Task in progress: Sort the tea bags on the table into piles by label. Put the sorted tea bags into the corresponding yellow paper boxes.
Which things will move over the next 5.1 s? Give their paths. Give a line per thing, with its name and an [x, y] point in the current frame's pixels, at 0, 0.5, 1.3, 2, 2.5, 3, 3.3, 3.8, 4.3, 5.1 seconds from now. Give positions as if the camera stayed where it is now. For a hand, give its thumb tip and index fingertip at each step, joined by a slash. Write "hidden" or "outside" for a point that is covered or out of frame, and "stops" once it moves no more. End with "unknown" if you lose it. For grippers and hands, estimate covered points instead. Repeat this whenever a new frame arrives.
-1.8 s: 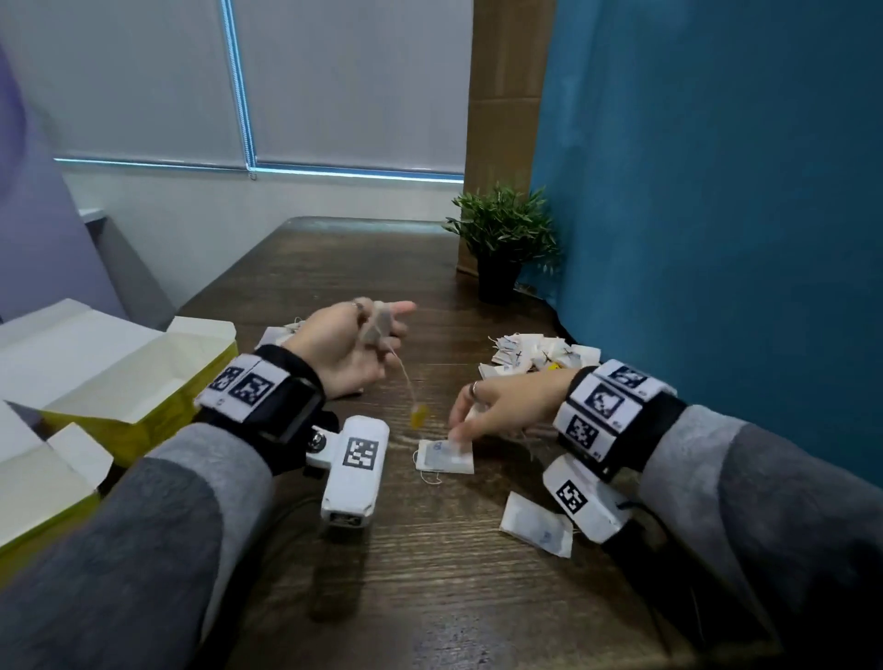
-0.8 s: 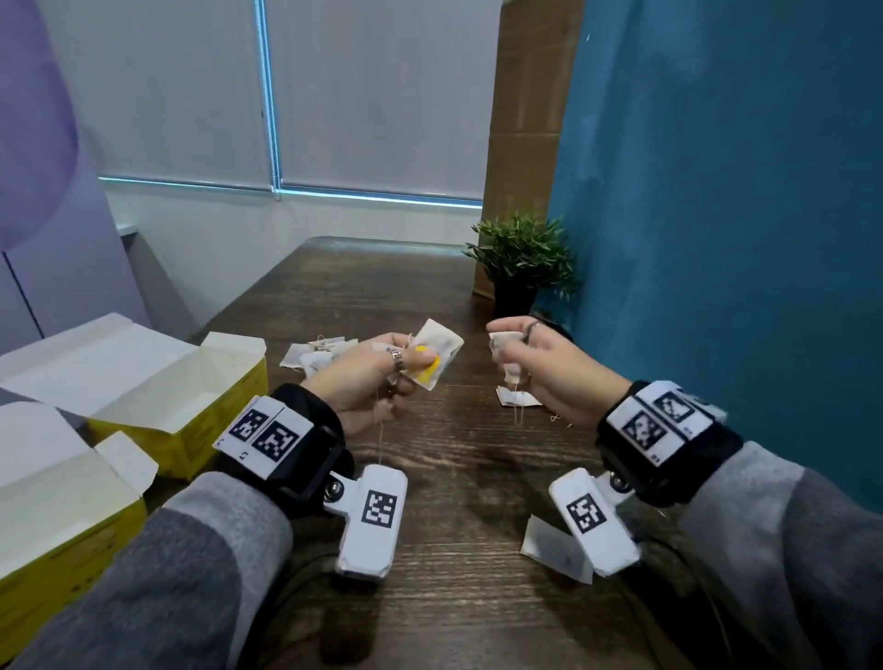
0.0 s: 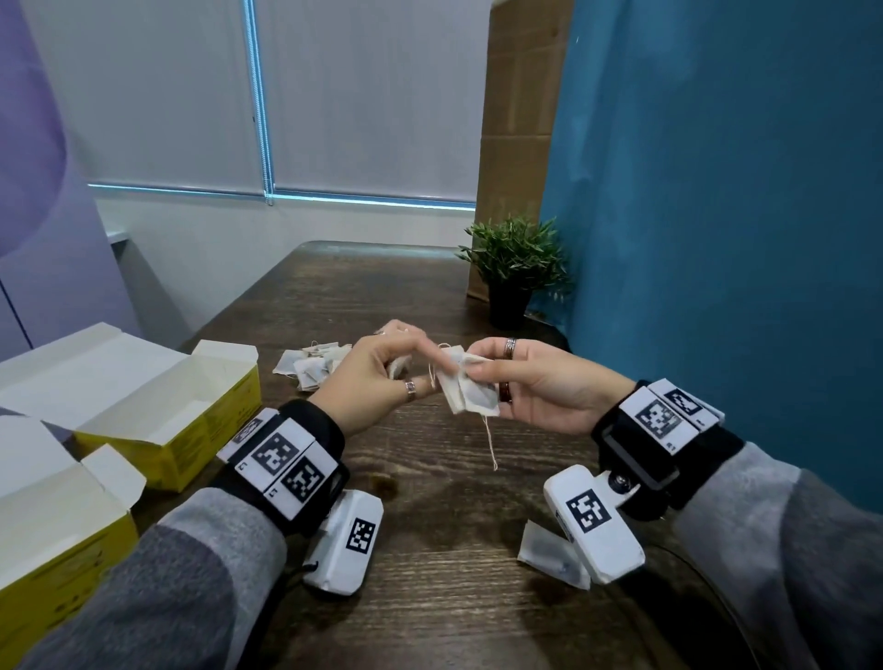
yellow Lipton black tea box: [168, 412] [168, 412] [168, 412] [168, 412] [235, 388] [290, 368] [409, 318] [439, 357] [410, 359] [427, 369]
tea bag with dangling yellow tag: [400, 366] [485, 358] hidden hidden hidden hidden hidden hidden hidden hidden
white tea bag with yellow label: [466, 383] [548, 382] hidden hidden hidden hidden hidden hidden hidden hidden
left hand: [439, 387]/[461, 366] [490, 350]/[511, 337] [462, 431]/[463, 408] [444, 463]/[445, 395] unknown
right hand: [467, 369]/[466, 358] [534, 375]/[547, 358] [537, 565]/[511, 534] [537, 363]/[546, 340] [414, 407]/[419, 377] [378, 364]/[388, 341] [437, 245]/[439, 250] [503, 316]/[483, 306] [480, 353]/[456, 305] [487, 343]/[481, 333]

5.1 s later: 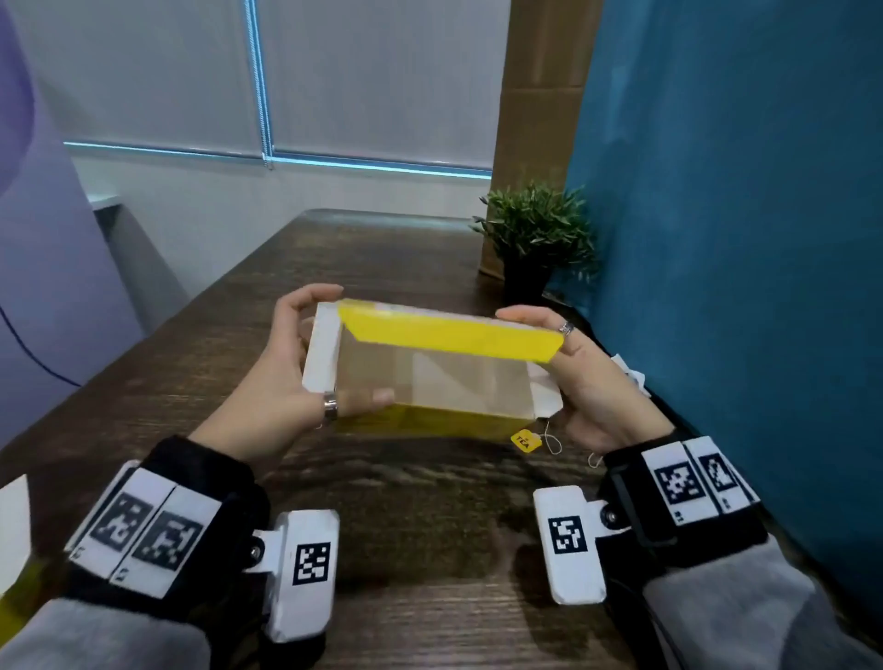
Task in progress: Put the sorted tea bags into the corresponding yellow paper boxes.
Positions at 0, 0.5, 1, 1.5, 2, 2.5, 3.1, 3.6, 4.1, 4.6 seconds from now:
yellow Lipton black tea box: [435, 376] [450, 424] [437, 411] [428, 441] stops
bunch of white tea bags: hidden hidden [610, 395] [608, 389] [474, 317] [434, 432] stops
bunch of tea bags with yellow tags: hidden hidden hidden hidden hidden hidden hidden hidden [547, 382] [566, 337]
left hand: [400, 414]/[347, 287] [395, 475]/[405, 311] [420, 433]/[382, 329] [427, 441]/[386, 346] [411, 465]/[389, 338] [416, 467]/[398, 332] [418, 465]/[402, 334] [422, 461]/[396, 331] [403, 475]/[396, 353] [404, 477]/[400, 359]
right hand: [508, 336]/[502, 323] [518, 341]/[531, 373] [597, 355]/[618, 344] [597, 385]/[627, 377] [478, 301]/[490, 303] [423, 427]/[451, 421] [469, 452]/[446, 425] [451, 361]/[446, 356] [535, 370]/[557, 339] [570, 330]/[576, 312]

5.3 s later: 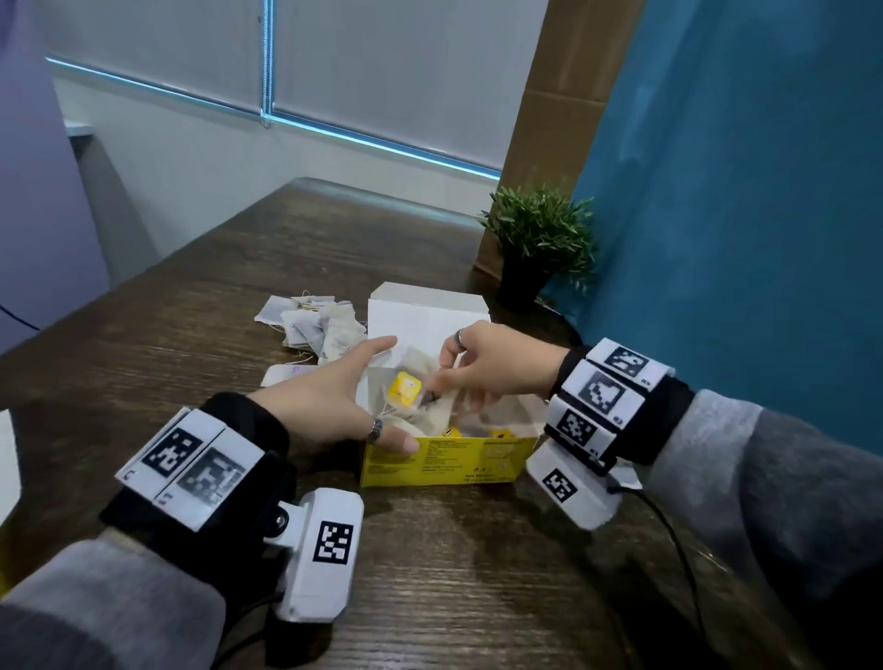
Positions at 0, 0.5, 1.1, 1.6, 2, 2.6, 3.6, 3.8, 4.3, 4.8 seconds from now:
bunch of tea bags with yellow tags: [417, 394] [413, 399] [417, 406] [461, 421] [471, 422] [471, 422] hidden hidden hidden hidden
bunch of X-marked tea bags with yellow tags: hidden hidden hidden hidden [591, 420] [591, 447] [442, 379] [466, 359] [470, 362] [458, 410]
right hand: [423, 388]/[445, 382] [442, 421]/[450, 391] [404, 384]/[406, 364] [505, 417]/[483, 421] [574, 387]/[589, 387] [580, 451]/[582, 423] [433, 350]/[446, 352] [455, 336]/[479, 339] [463, 345]/[488, 348] [456, 411]/[471, 373]

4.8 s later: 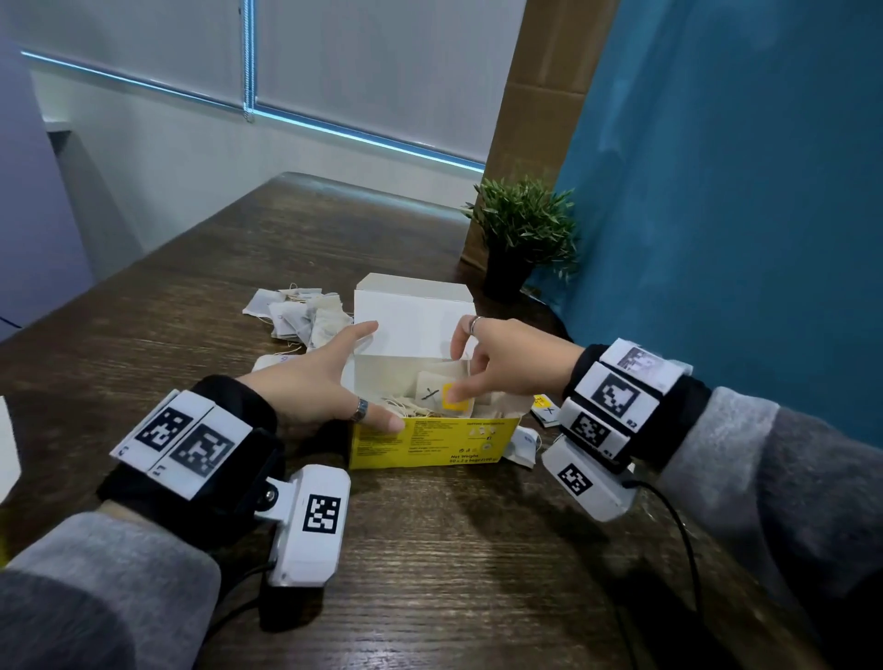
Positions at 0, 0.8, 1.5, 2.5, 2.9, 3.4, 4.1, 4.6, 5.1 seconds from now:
yellow Lipton black tea box: [432, 410] [432, 410] [432, 410] [388, 352] [392, 363] [397, 373] [405, 384] [421, 405] [421, 405]
small stack of white tea bags: hidden hidden [522, 447] [514, 451] [537, 465] [566, 418] [558, 400] [388, 367] [410, 377]
left hand: [404, 425]/[378, 321] [405, 425]/[380, 320] [411, 434]/[386, 322] [369, 357]/[335, 282] [373, 367]/[340, 284] [379, 377]/[348, 291] [388, 388]/[361, 300] [401, 410]/[378, 305] [401, 413]/[379, 308]
right hand: [441, 395]/[455, 359] [441, 360]/[468, 357] [467, 342]/[494, 359] [496, 456]/[497, 425] [517, 473]/[514, 439] [534, 426]/[553, 412] [534, 421]/[549, 400] [361, 367]/[388, 362] [411, 364]/[440, 383]

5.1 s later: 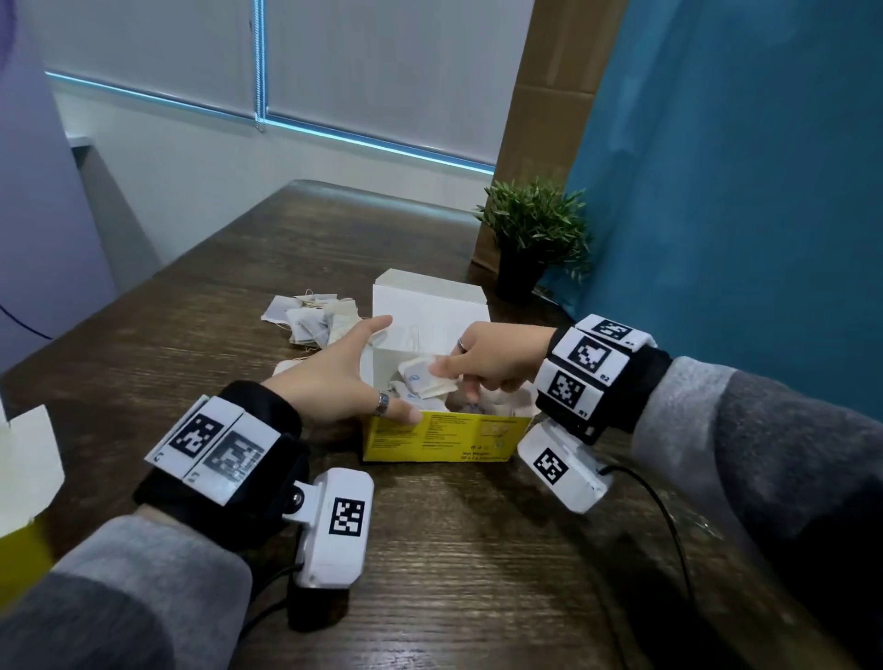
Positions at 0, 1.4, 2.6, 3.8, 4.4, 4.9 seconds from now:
small stack of white tea bags: [428, 380] [443, 392] [443, 392] hidden hidden hidden
small bunch of marked tea bags: hidden [556, 362] [560, 375] [432, 382] [431, 390] [431, 390]
few white tea bags marked with X: hidden hidden hidden hidden [541, 367] [524, 361]
right hand: [428, 367]/[457, 385] [561, 363]/[571, 353] [551, 374]/[559, 374] [440, 355]/[458, 345] [528, 344]/[541, 353] [517, 379]/[525, 366]

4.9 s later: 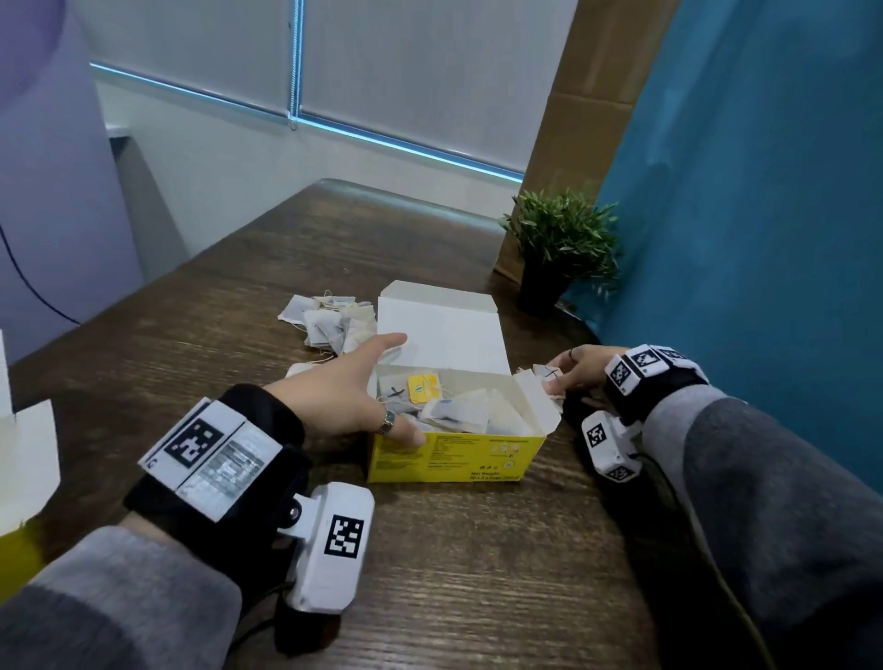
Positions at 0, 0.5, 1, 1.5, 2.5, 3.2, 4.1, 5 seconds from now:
yellow Lipton black tea box: [453, 424] [453, 424] [453, 424] [453, 424] [560, 411] [551, 400] [550, 403] [535, 355]
few white tea bags marked with X: [544, 378] [555, 324] [438, 376] [485, 404] [582, 399] hidden hidden hidden
left hand: [426, 437]/[412, 329] [425, 439]/[410, 333] [424, 440]/[406, 331] [424, 440]/[410, 333] [526, 396]/[522, 342] [479, 363]/[513, 339] [504, 389]/[520, 357] [513, 389]/[503, 321]
right hand: [536, 398]/[544, 383] [550, 335]/[559, 312] [423, 377]/[441, 371] [489, 410]/[492, 378] [620, 389]/[596, 373] [590, 386]/[591, 364] [579, 405]/[567, 362] [553, 395]/[544, 354]

